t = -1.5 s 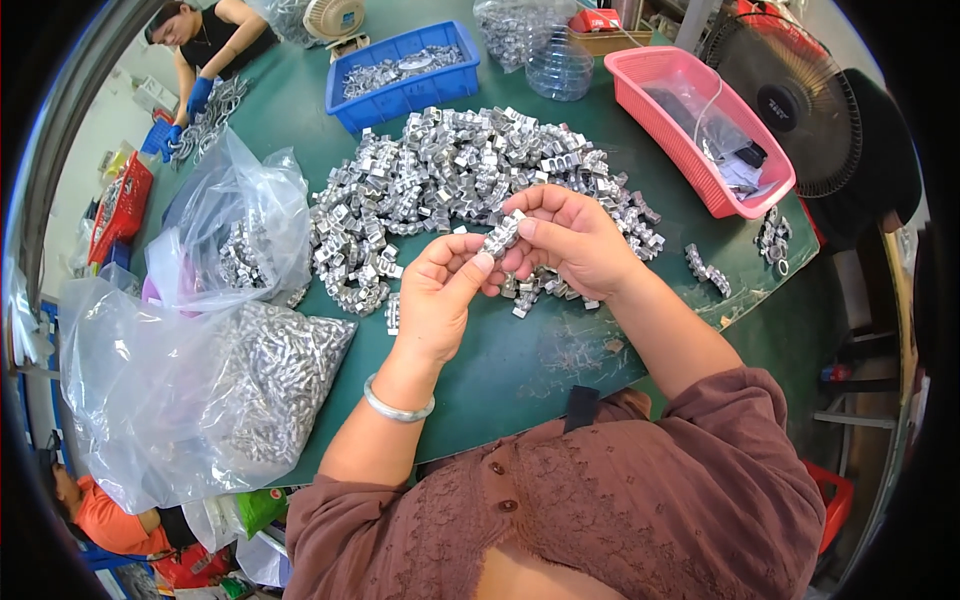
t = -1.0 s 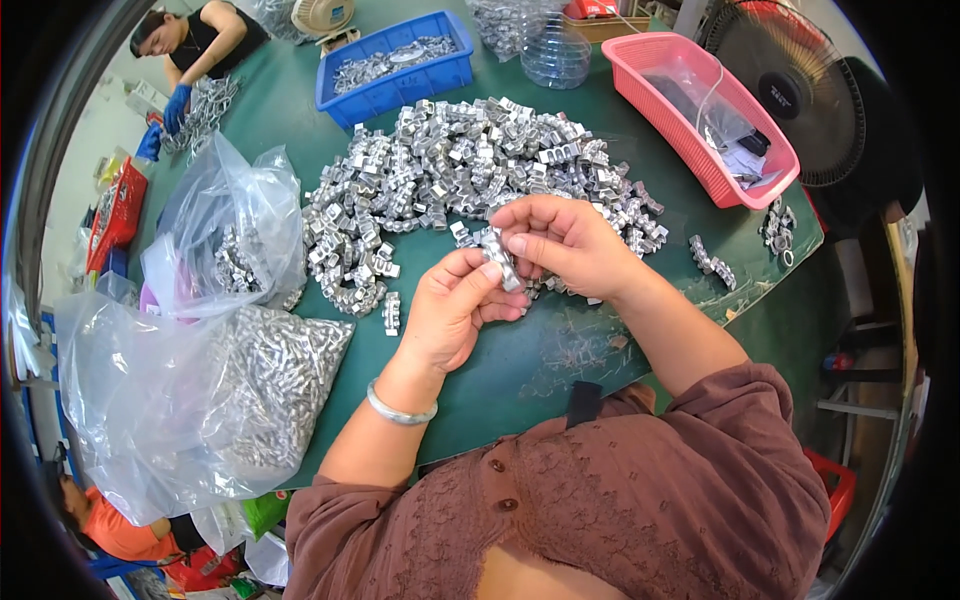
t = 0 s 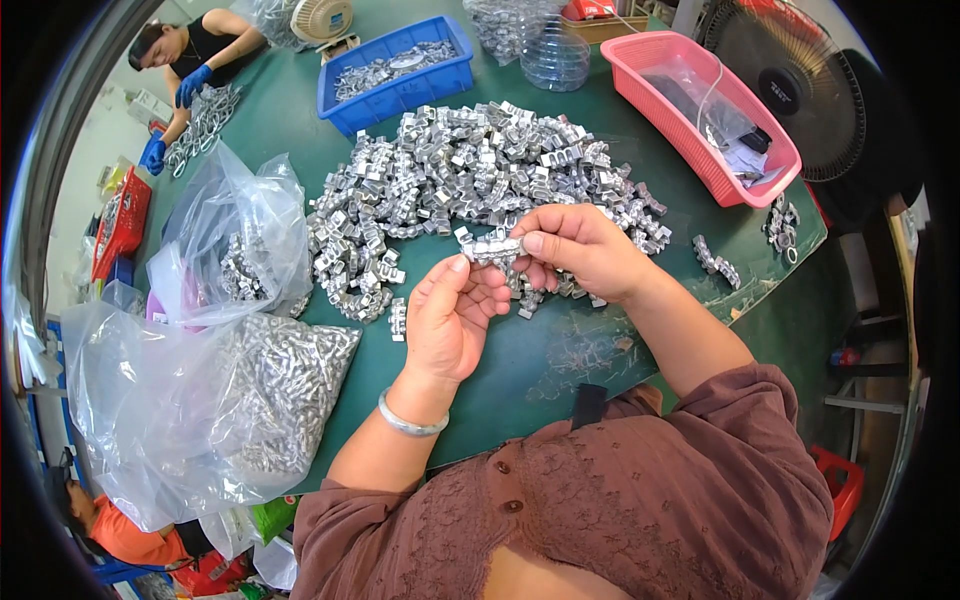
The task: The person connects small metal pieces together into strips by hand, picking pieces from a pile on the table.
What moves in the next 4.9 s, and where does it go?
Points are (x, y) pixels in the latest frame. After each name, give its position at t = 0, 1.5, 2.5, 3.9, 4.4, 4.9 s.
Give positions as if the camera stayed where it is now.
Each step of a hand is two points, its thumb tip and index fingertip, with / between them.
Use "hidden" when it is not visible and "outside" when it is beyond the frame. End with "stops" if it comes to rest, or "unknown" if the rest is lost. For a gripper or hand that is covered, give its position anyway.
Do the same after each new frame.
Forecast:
silver metal link strip: (494, 249) (726, 250) (728, 251) stops
bunch of silver metal link strips: hidden hidden hidden (573, 232) (479, 272) (444, 302)
left hand: (454, 259)/(477, 259) (514, 296)/(528, 304) (496, 290)/(508, 298) (497, 289)/(510, 288) (444, 286)/(464, 283) (420, 277)/(445, 262)
right hand: (527, 239)/(512, 246) (741, 264)/(732, 259) (738, 265)/(739, 256) (606, 222)/(585, 223) (509, 256)/(489, 258) (496, 284)/(476, 261)

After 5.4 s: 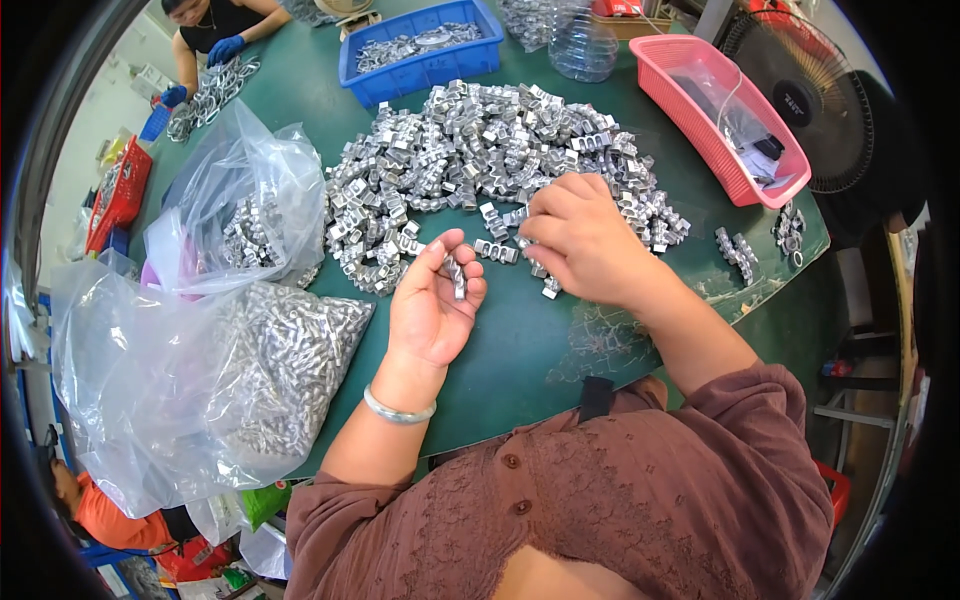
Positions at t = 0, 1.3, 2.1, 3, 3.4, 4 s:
bunch of silver metal link strips: (454, 276) (471, 295) (472, 289) (454, 299) (464, 305) (474, 291)
silver metal link strip: (497, 250) (483, 250) (464, 252) hidden hidden hidden
silver metal link strip: (494, 220) (494, 220) (494, 220) (493, 232) (485, 246) (482, 253)
left hand: (436, 243)/(454, 235) (448, 252)/(471, 236) (439, 248)/(467, 234) (444, 249)/(458, 250) (444, 245)/(471, 262) (462, 256)/(480, 236)
right hand: (538, 251)/(535, 236) (523, 239)/(517, 246) (529, 235)/(520, 224) (521, 222)/(514, 222) (521, 238)/(515, 239) (540, 241)/(528, 223)

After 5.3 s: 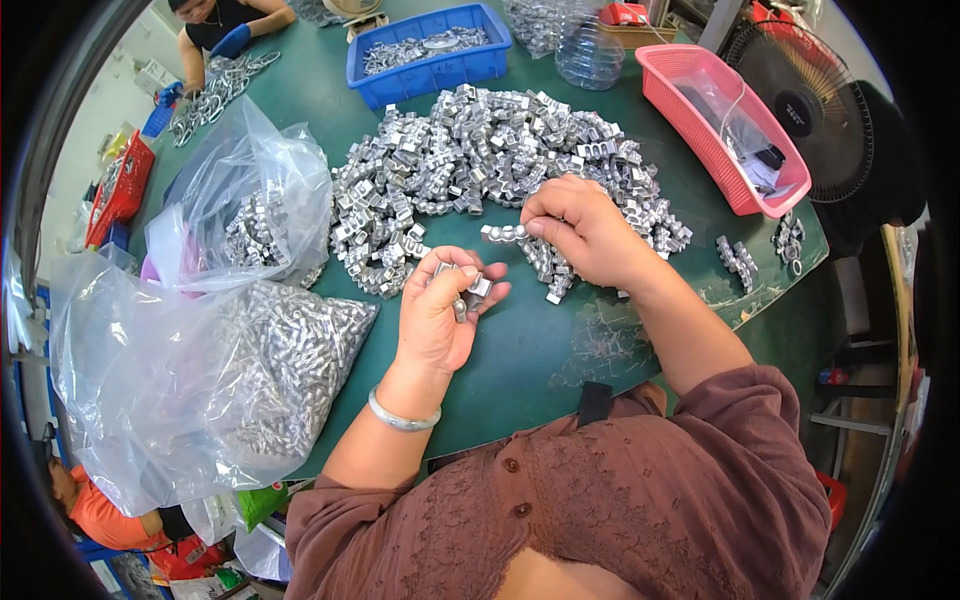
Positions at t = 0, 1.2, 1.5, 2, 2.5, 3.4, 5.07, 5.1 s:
bunch of silver metal link strips: (468, 292) (472, 291) (475, 291) (467, 295) (472, 298) (482, 310) (463, 291) (461, 290)
silver metal link strip: (506, 232) (494, 251) (485, 250) hidden hidden hidden hidden hidden
silver metal link strip: hidden hidden hidden (535, 257) (527, 250) (509, 260) (467, 263) (465, 263)
left hand: (471, 267)/(470, 254) (488, 270)/(485, 237) (474, 265)/(477, 231) (457, 260)/(464, 240) (485, 267)/(484, 253) (483, 262)/(488, 257) (452, 262)/(455, 232) (452, 262)/(454, 232)
right hand: (535, 224)/(539, 225) (565, 249)/(544, 223) (570, 231)/(557, 216) (556, 283)/(553, 244) (538, 280)/(544, 240) (532, 259)/(511, 252) (531, 242)/(530, 236) (532, 240)/(530, 235)

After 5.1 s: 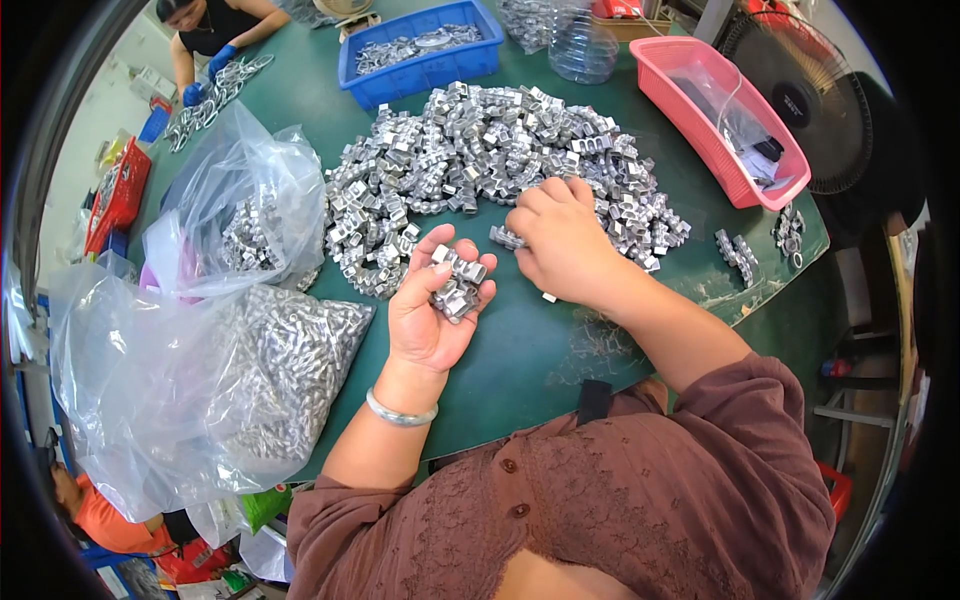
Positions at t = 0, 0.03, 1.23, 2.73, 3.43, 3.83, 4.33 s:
bunch of silver metal link strips: (456, 292) (454, 292) (459, 302) (460, 282) (190, 219) hidden hidden
left hand: (444, 264)/(446, 233) (444, 264)/(445, 233) (450, 263)/(457, 246) (448, 263)/(447, 230) (161, 200)/(165, 200) (284, 176)/(284, 160) (465, 253)/(492, 253)
right hand: (525, 241)/(523, 235) (525, 239)/(523, 233) (530, 253)/(519, 227) (551, 242)/(552, 231) (549, 223)/(551, 212) (527, 223)/(523, 215) (533, 223)/(516, 210)

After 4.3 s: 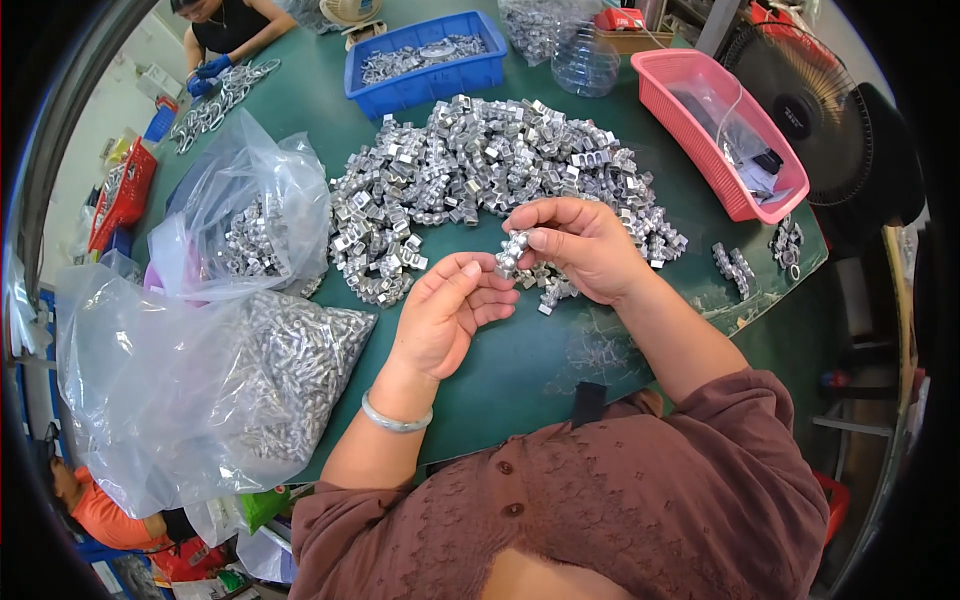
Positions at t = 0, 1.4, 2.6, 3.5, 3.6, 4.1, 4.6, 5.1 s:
bunch of silver metal link strips: (511, 253) (454, 276) (468, 302) (473, 294) (466, 290) (461, 289) (475, 304) (453, 284)
silver metal link strip: hidden hidden (490, 265) (476, 274) (472, 274) hidden hidden hidden
left hand: (467, 262)/(493, 263) (412, 248)/(474, 231) (465, 266)/(475, 272) (471, 269)/(483, 254) (468, 268)/(475, 253) (468, 277)/(471, 255) (480, 275)/(495, 270) (486, 282)/(478, 253)
right hand: (533, 235)/(517, 222) (527, 286)/(527, 262) (516, 280)/(495, 228) (515, 286)/(490, 259) (534, 266)/(514, 237) (544, 269)/(532, 252) (530, 269)/(527, 254) (530, 273)/(516, 243)

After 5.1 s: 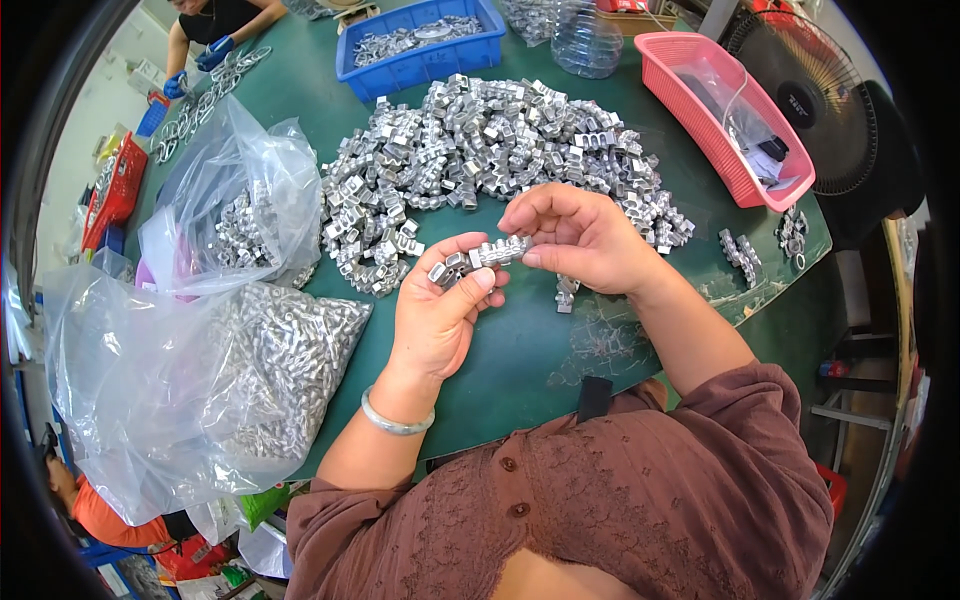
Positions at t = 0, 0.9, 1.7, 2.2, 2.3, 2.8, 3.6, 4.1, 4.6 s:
bunch of silver metal link strips: (451, 273) (471, 278) (461, 279) (476, 286) (476, 296) (476, 304) (463, 287) (465, 285) (480, 305)
silver metal link strip: (499, 252) (473, 253) hidden hidden hidden hidden hidden hidden hidden
silver metal link strip: hidden hidden (512, 229) (507, 235) (508, 237) (488, 256) (460, 279) hidden hidden
silver metal link strip: hidden hidden hidden hidden hidden hidden hidden (520, 214) (495, 254)
left hand: (487, 270)/(478, 239) (458, 256)/(474, 236) (452, 257)/(460, 242) (458, 261)/(464, 242) (460, 261)/(470, 249) (474, 263)/(480, 245) (447, 258)/(462, 245) (455, 257)/(461, 234) (473, 255)/(483, 258)
right hand: (534, 261)/(519, 228) (538, 246)/(518, 207) (529, 229)/(517, 216) (539, 220)/(520, 208) (538, 224)/(520, 211) (530, 259)/(515, 247) (564, 202)/(553, 184) (554, 202)/(557, 188) (525, 258)/(495, 242)

